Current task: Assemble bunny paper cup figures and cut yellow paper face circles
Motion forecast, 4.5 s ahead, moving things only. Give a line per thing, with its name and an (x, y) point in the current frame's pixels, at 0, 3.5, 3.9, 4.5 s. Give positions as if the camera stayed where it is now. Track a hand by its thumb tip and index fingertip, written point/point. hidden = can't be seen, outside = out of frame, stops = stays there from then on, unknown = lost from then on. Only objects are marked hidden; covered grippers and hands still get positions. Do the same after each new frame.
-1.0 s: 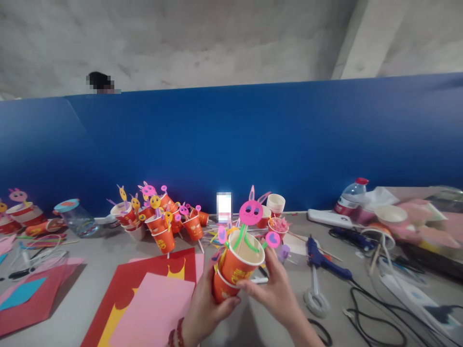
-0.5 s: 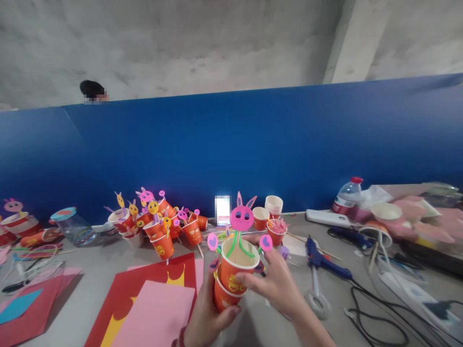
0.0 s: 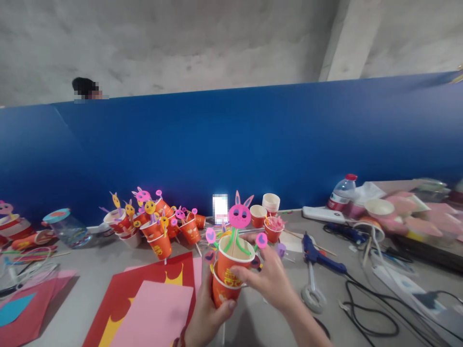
nested red bunny cups with green straws: (231, 268) (276, 187) stops
right hand: (233, 265)/(240, 239) (271, 202)/(277, 191) (295, 220)/(297, 214) (245, 306)/(237, 305)

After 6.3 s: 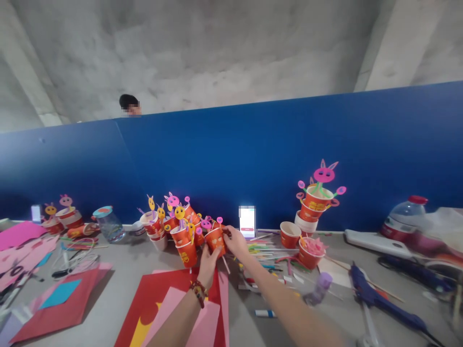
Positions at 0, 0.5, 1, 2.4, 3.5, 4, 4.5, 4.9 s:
red bunny cup with orange straws: (215, 240) (188, 242) (184, 254) (210, 300) (207, 293) (203, 291) stops
red bunny cup with yellow straws: (221, 231) (217, 230) (234, 232) (294, 341) outside outside outside outside
pink paper bunny face: hidden hidden hidden (256, 310) (256, 310) (256, 310) (266, 293) (267, 314)
right hand: (227, 234)/(222, 231) (223, 236)/(221, 224) (235, 241)/(237, 225) outside/(301, 328) outside/(260, 337) (269, 340)/(259, 316) (276, 299)/(274, 300) (277, 314)/(285, 320)

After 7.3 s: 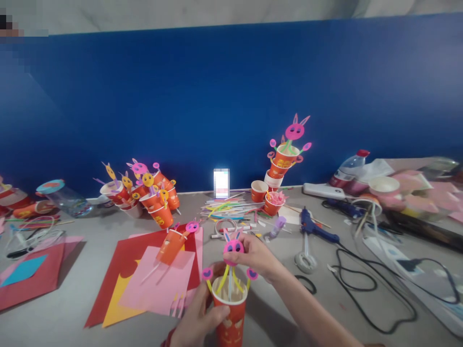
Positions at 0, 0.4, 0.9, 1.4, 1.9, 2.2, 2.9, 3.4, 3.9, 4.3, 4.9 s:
red bunny cup with yellow straws: (230, 312) (229, 312) (228, 311) (230, 309) (231, 309) (231, 308) (232, 309) (231, 309) (225, 302) (215, 269) (218, 261)
pink paper bunny face: (234, 251) (233, 250) (232, 250) (232, 250) (235, 251) (234, 250) (235, 252) (235, 253) (219, 241) (203, 219) (209, 235)
left hand: (225, 306)/(227, 267) (224, 305)/(225, 265) (222, 304)/(221, 264) (224, 303)/(221, 263) (227, 305)/(223, 263) (226, 304)/(223, 263) (226, 306)/(224, 263) (226, 306)/(224, 263) (213, 288)/(211, 256) (205, 257)/(203, 239) (209, 257)/(210, 247)
right hand: (224, 256)/(229, 254) (221, 257)/(230, 259) (221, 258)/(230, 258) (224, 260)/(232, 265) (225, 261)/(229, 266) (226, 261)/(230, 264) (229, 251)/(232, 253) (228, 253)/(229, 250) (249, 231)/(233, 233) (225, 300)/(219, 297) (220, 299)/(219, 320)

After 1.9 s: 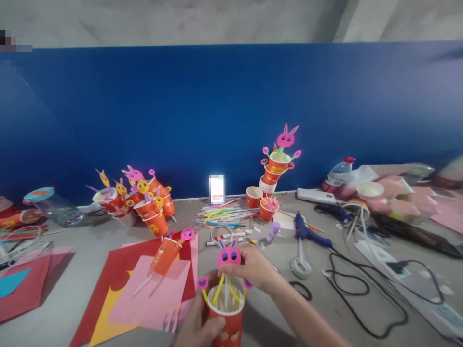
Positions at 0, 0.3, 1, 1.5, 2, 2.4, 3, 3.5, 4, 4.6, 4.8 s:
red bunny cup with yellow straws: (226, 319) (226, 319) (227, 319) (226, 319) (220, 312) (210, 278) (213, 269) (214, 273) (208, 269) (217, 281) (209, 271)
pink paper bunny face: (229, 258) (229, 257) (229, 260) (229, 260) (214, 248) (198, 226) (204, 242) (203, 236) (206, 246) (211, 229) (203, 246)
left hand: (222, 315)/(219, 271) (221, 314)/(218, 271) (221, 316)/(219, 271) (221, 316)/(219, 271) (208, 298)/(206, 264) (200, 265)/(198, 247) (204, 265)/(205, 255) (206, 266)/(209, 258) (202, 263)/(204, 257) (208, 272)/(209, 260) (203, 266)/(205, 253)
right hand: (219, 268)/(224, 274) (221, 269)/(225, 272) (224, 258)/(227, 260) (223, 260)/(224, 257) (244, 237)/(228, 240) (220, 310)/(214, 308) (215, 310)/(215, 332) (216, 306)/(214, 326) (213, 317)/(212, 342) (218, 307)/(213, 326) (212, 316)/(211, 343)

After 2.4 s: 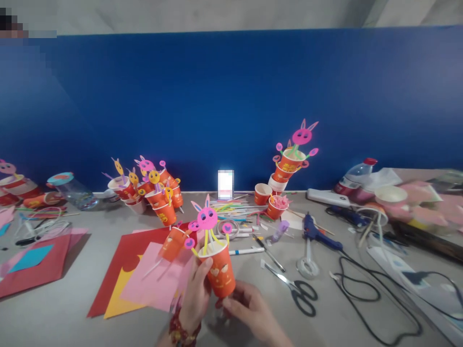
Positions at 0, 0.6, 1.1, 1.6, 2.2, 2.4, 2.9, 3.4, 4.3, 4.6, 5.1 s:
red bunny cup with yellow straws: (218, 269) (220, 261) (221, 265) (215, 260) (224, 273) (217, 263) (229, 278) (236, 269) (236, 272) (239, 266) (242, 273)
pink paper bunny face: (207, 219) (212, 234) (211, 229) (214, 238) (220, 223) (211, 238) (230, 232) (275, 274) (246, 235) (256, 240) (254, 232)
left hand: (208, 256)/(206, 239) (213, 257)/(213, 247) (214, 258)/(217, 250) (210, 254)/(212, 248) (216, 263)/(216, 252) (211, 257)/(213, 246) (227, 274)/(224, 254) (239, 285)/(240, 256) (243, 275)/(229, 244) (240, 275)/(228, 244) (241, 281)/(228, 245)
right hand: (227, 300)/(220, 298) (221, 299)/(219, 320) (222, 296)/(219, 315) (219, 306)/(216, 328) (224, 297)/(218, 314) (218, 305)/(215, 329) (226, 301)/(220, 318) (256, 299)/(252, 273) (284, 277)/(275, 269) (247, 289)/(244, 261) (255, 279)/(251, 264)

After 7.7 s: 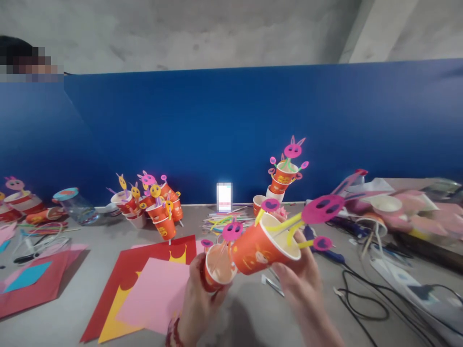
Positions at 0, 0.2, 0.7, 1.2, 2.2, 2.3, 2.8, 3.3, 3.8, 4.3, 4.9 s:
red bunny cup with orange straws: (217, 270) (221, 273) (221, 274) (220, 274) (210, 261) (214, 256) (199, 197) (187, 203) stops
red bunny cup with yellow straws: (262, 247) (241, 249) (233, 256) (228, 257) (209, 237) (214, 236) (199, 180) (184, 191) stops
pink paper bunny face: (323, 209) (285, 214) (264, 218) (251, 220) (210, 197) (218, 198) (202, 155) (181, 172) (180, 172) stops
left hand: (222, 280)/(202, 254) (227, 279)/(206, 253) (230, 277)/(208, 250) (229, 277)/(205, 250) (223, 264)/(201, 239) (222, 266)/(202, 238) (192, 258)/(187, 247) (204, 262)/(203, 254) (208, 266)/(209, 262) (209, 267)/(210, 264) (213, 275)/(204, 288)
right hand: (277, 258)/(281, 220) (248, 259)/(259, 223) (238, 264)/(249, 233) (235, 261)/(243, 235) (218, 269)/(226, 234) (212, 267)/(216, 240) (196, 199)/(201, 192) (186, 209)/(190, 197) (185, 209)/(191, 200) (185, 214)/(192, 198) (218, 255)/(215, 251)

